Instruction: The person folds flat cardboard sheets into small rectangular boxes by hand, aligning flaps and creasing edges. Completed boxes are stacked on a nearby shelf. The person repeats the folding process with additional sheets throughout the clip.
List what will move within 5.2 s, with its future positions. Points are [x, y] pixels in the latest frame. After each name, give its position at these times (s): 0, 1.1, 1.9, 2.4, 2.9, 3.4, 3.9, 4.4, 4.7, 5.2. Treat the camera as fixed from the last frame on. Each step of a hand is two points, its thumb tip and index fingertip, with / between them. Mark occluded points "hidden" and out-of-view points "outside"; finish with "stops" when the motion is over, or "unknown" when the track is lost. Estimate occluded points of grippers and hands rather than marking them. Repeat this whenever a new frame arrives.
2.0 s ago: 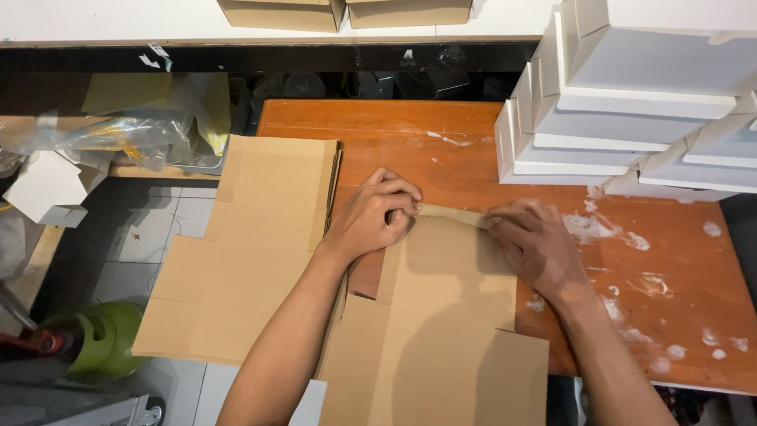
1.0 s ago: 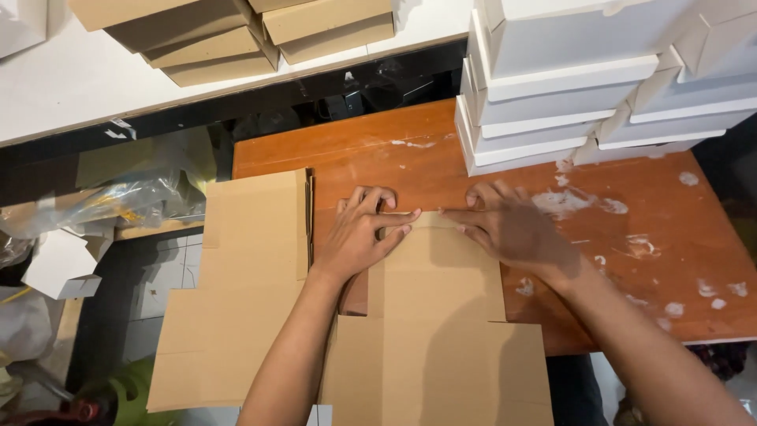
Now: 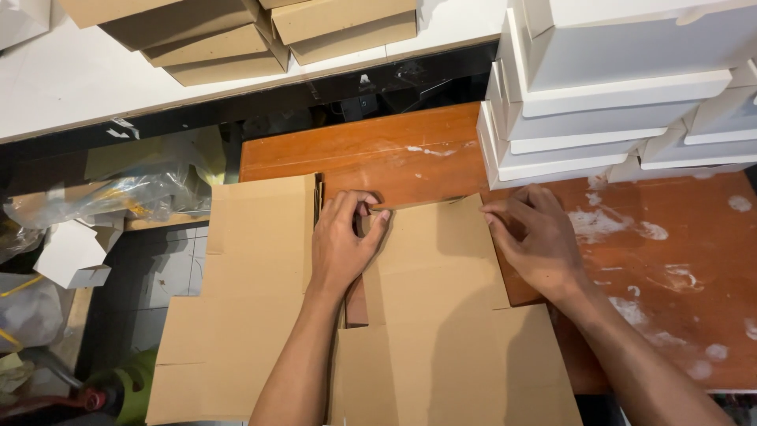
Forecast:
brown cardboard box blank: [442, 322] [457, 338] [454, 329] [435, 329] [445, 326] [464, 317] [452, 317] [434, 314] stops
left hand: [389, 216]/[374, 207] [387, 218]/[386, 209] [385, 215]/[380, 203] [367, 203]/[362, 214] [359, 198]/[357, 220] [353, 199]/[371, 214] [379, 229]/[393, 201] [388, 226]/[395, 208] [388, 224]/[378, 219] [377, 217]/[386, 210]
right hand: [488, 218]/[483, 209] [474, 230]/[458, 211] [494, 218]/[489, 205] [493, 229]/[493, 198] [493, 222]/[496, 216] [508, 203]/[508, 198] [509, 214]/[512, 213] [495, 206]/[491, 218] [485, 218]/[467, 212] [474, 226]/[463, 229]

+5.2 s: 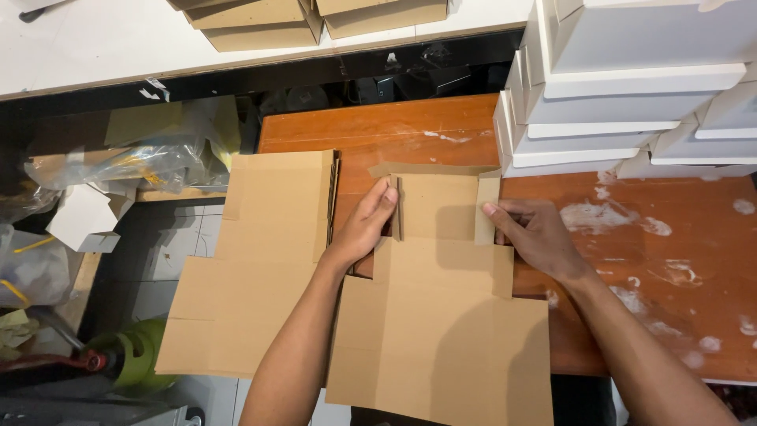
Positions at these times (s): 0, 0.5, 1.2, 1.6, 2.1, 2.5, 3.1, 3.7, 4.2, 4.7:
brown cardboard box blank: [440, 288] [453, 303] [443, 268] [449, 260] [457, 281] [453, 285] [447, 290] [459, 275] [472, 269] [449, 265]
left hand: [394, 196]/[403, 191] [404, 209]/[398, 223] [394, 193]/[396, 203] [398, 204]/[395, 219] [400, 221]/[416, 208] [408, 213]/[426, 216] [405, 208]/[427, 200] [389, 220]/[417, 189] [403, 223]/[420, 198] [400, 222]/[398, 238]
right hand: [489, 207]/[478, 211] [505, 200]/[495, 205] [490, 208]/[475, 219] [496, 202]/[486, 208] [497, 213]/[483, 206] [509, 221]/[475, 218] [493, 231]/[483, 236] [523, 239]/[486, 196] [516, 213]/[514, 221] [523, 195]/[499, 189]

